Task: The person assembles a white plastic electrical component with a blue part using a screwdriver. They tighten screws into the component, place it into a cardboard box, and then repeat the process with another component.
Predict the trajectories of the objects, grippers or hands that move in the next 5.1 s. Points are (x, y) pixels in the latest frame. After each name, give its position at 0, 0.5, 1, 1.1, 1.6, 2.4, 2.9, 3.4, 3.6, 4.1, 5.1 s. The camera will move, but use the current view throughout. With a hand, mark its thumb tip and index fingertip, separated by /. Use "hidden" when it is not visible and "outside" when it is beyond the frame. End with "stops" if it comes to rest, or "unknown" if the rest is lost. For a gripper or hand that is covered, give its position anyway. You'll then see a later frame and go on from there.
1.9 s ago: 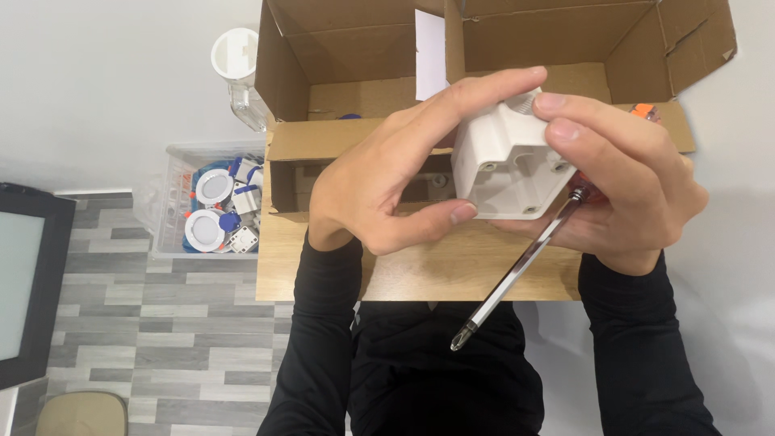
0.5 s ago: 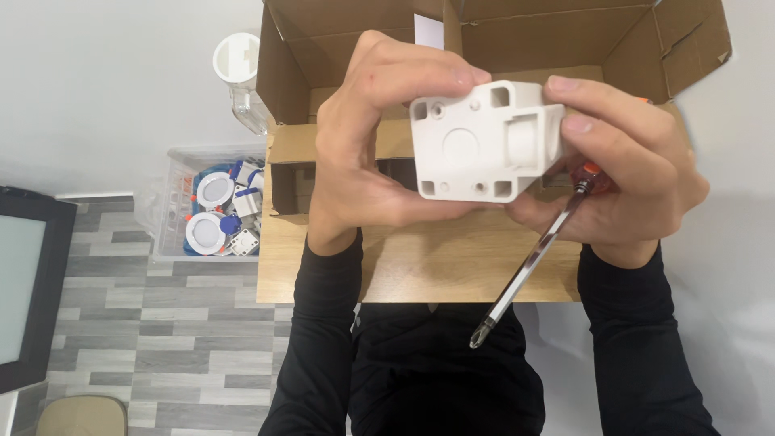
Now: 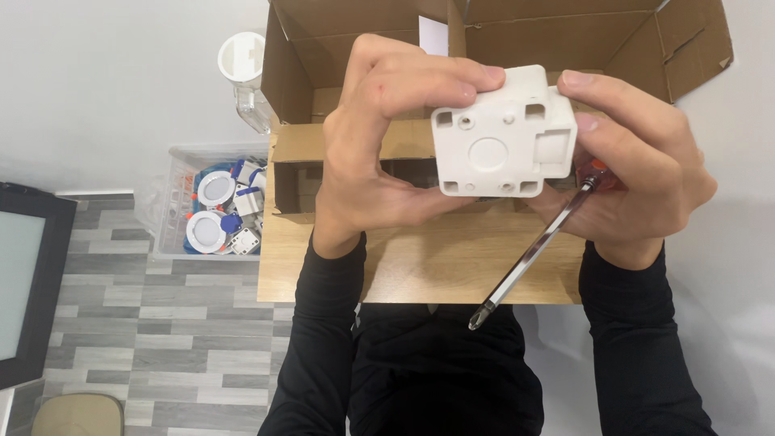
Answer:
orange-handled screwdriver: (576, 200) (574, 198) (576, 203) (573, 207) (564, 222) (564, 228) (564, 228) (566, 227) (565, 225) (569, 200) (560, 203)
left hand: (505, 171)/(467, 103) (504, 171)/(457, 115) (506, 172)/(455, 132) (508, 173)/(456, 131) (504, 165)/(471, 114) (506, 165)/(473, 117) (506, 163)/(473, 118) (506, 162)/(473, 120) (504, 164)/(473, 120) (504, 162)/(480, 125) (494, 160)/(491, 137)
right hand: (515, 182)/(582, 122) (506, 182)/(574, 115) (506, 179)/(591, 137) (512, 169)/(595, 155) (554, 142)/(561, 155) (571, 144)/(554, 168) (566, 143)/(553, 166) (569, 143)/(551, 164) (569, 144)/(550, 159) (537, 158)/(557, 148) (524, 146)/(531, 142)

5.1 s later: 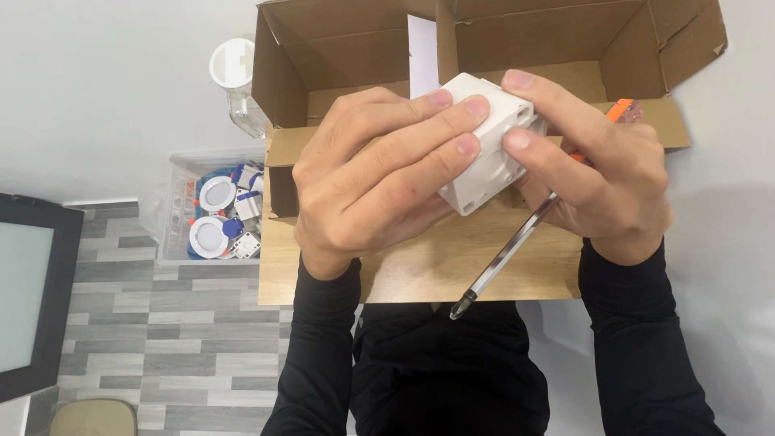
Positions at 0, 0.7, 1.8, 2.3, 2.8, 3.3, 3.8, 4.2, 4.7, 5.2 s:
white plastic socket housing: (490, 142) (487, 143) (490, 136) (484, 133) (482, 135) (480, 135) (480, 135) (479, 133) (505, 77) (493, 80)
orange-handled screwdriver: (551, 201) (550, 198) (538, 203) (531, 200) (531, 203) (530, 203) (531, 204) (529, 206) (569, 142) (539, 111)
left hand: (478, 161)/(473, 138) (477, 156)/(471, 140) (481, 166)/(478, 135) (475, 154)/(479, 132) (474, 151)/(480, 135) (475, 155)/(478, 137) (474, 150)/(475, 136) (481, 156)/(472, 130) (521, 125)/(489, 45) (484, 103)/(485, 59)
right hand: (513, 144)/(519, 140) (513, 147)/(524, 134) (522, 141)/(498, 146) (516, 139)/(496, 145) (522, 135)/(498, 144) (518, 140)/(492, 151) (521, 138)/(492, 149) (531, 132)/(488, 146) (520, 101)/(521, 73) (509, 112)/(519, 105)

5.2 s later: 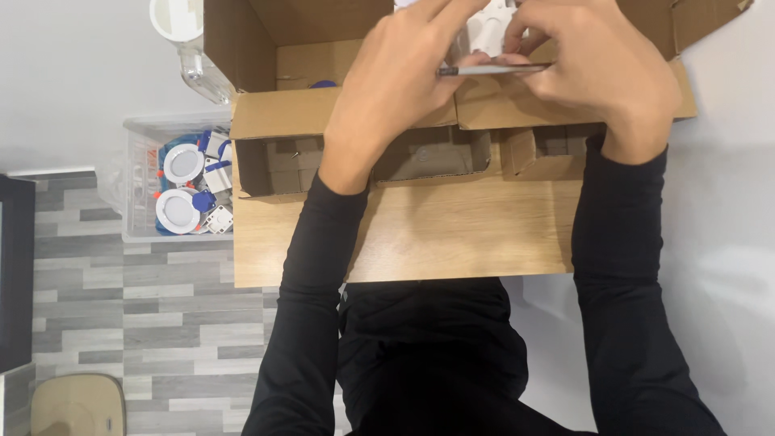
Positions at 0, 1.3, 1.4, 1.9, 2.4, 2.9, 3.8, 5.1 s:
white plastic socket housing: (487, 29) (537, 65) (537, 65) (537, 65) hidden hidden hidden hidden
orange-handled screwdriver: (539, 68) (541, 123) (521, 139) (477, 223) (528, 209) stops
white socket with blue lid: (219, 220) (219, 220) (219, 220) (224, 218) (227, 216) (229, 215) (227, 254) (414, 246)
left hand: (479, 57)/(483, 1) outside (476, 428)/outside (220, 189)/(196, 177) (246, 209)/(222, 203) (229, 217)/(227, 207) (251, 267)/(215, 227) (431, 259)/(423, 241)
right hand: (505, 69)/(517, 60) (535, 129)/(529, 105) (533, 145)/(517, 130) (481, 224)/(457, 224) (527, 207)/(509, 209) (524, 203)/(511, 206) (477, 229)/(470, 232) (422, 266)/(425, 226)

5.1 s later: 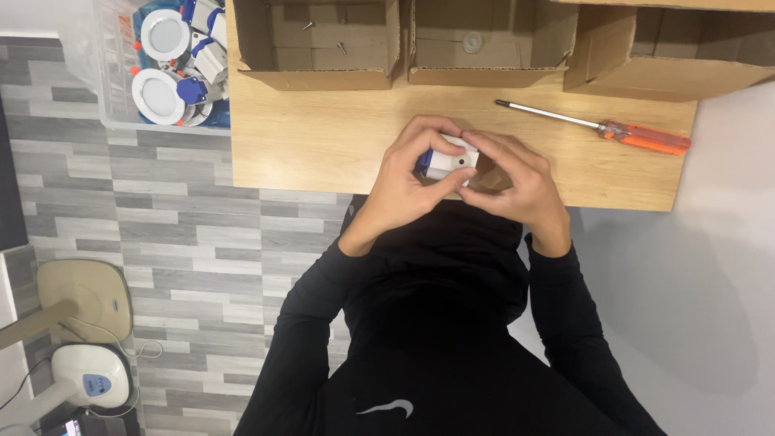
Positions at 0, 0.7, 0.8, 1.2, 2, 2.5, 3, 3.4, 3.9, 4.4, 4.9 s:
orange-handled screwdriver: (592, 124) (592, 124) (592, 124) (592, 124) (592, 124) (592, 124) (594, 130) (591, 156) (569, 185) (562, 181) (559, 182)
white socket with blue lid: (448, 159) (451, 159) (448, 159) (450, 159) (450, 158) (456, 163) (435, 150) (436, 138) (450, 127) stops
small round white cap: (461, 162) (462, 160) (462, 161) (463, 157) (466, 58) (452, 46) stops
left hand: (471, 175)/(465, 152) (466, 173)/(473, 144) (465, 175)/(460, 161) (460, 168)/(470, 151) (470, 76)/(457, 67) (467, 177)/(477, 173) (421, 186)/(449, 138) (435, 171)/(429, 118) (462, 157)/(459, 108) stops
right hand: (453, 184)/(467, 135) (454, 182)/(470, 135) (454, 182)/(469, 135) (451, 181)/(468, 135) (451, 185)/(467, 134) (496, 180)/(521, 131) (632, 149)/(638, 127) (626, 177)/(648, 171) (636, 200)/(640, 193) (632, 190)/(630, 187) (610, 197)/(618, 187)

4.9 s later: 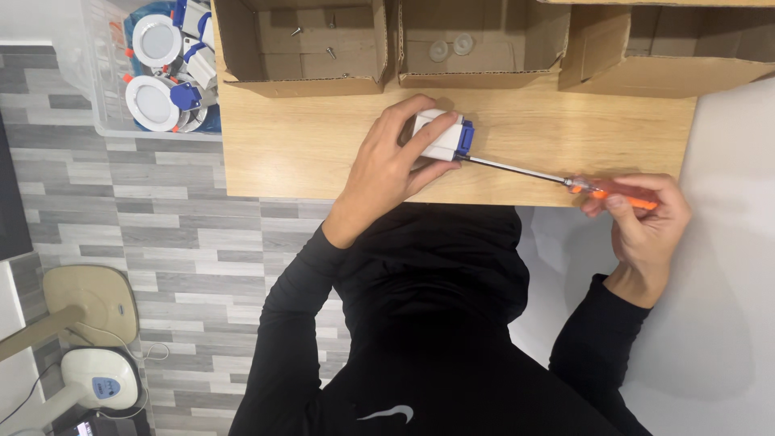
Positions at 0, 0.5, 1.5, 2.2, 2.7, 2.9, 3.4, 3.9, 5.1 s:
right hand: (612, 196)/(620, 185) (622, 197)/(611, 175) (606, 201)/(619, 194) (608, 206)/(624, 190) (611, 199)/(624, 193) (602, 208)/(627, 190) (605, 202)/(623, 194) (613, 191)/(622, 189) (612, 189)/(614, 188)

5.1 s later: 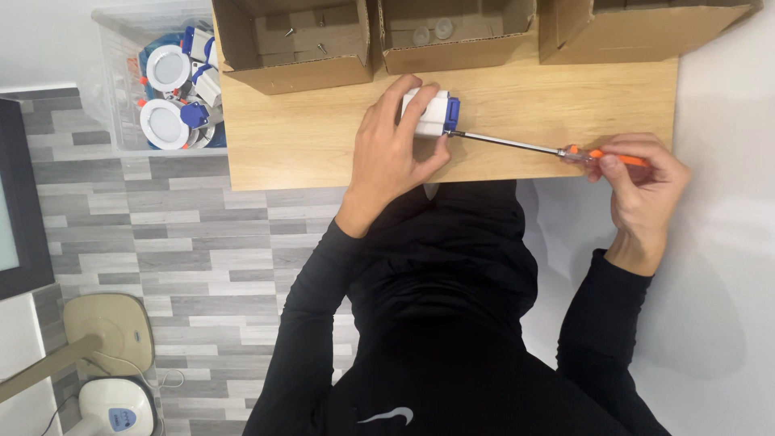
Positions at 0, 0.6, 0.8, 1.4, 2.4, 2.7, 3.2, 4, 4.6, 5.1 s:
orange-handled screwdriver: (552, 150) (561, 154) (566, 153) (585, 137) (567, 156) (558, 159) (554, 160) stops
white socket with blue lid: (430, 113) (431, 118) (429, 119) (430, 129) (433, 135) stops
left hand: (441, 133)/(435, 90) (453, 132)/(442, 97) (451, 132)/(450, 130) (327, 40)/(312, 32) (465, 160)/(449, 128) (461, 161)/(452, 118) stops
right hand: (603, 152)/(605, 152) (605, 175)/(620, 175) (615, 179)/(632, 178) (638, 172)/(648, 163) (638, 168)/(641, 165) (628, 171)/(629, 165) (622, 166)/(619, 161) (590, 192)/(608, 175) (587, 185)/(598, 168) (579, 189)/(601, 175)

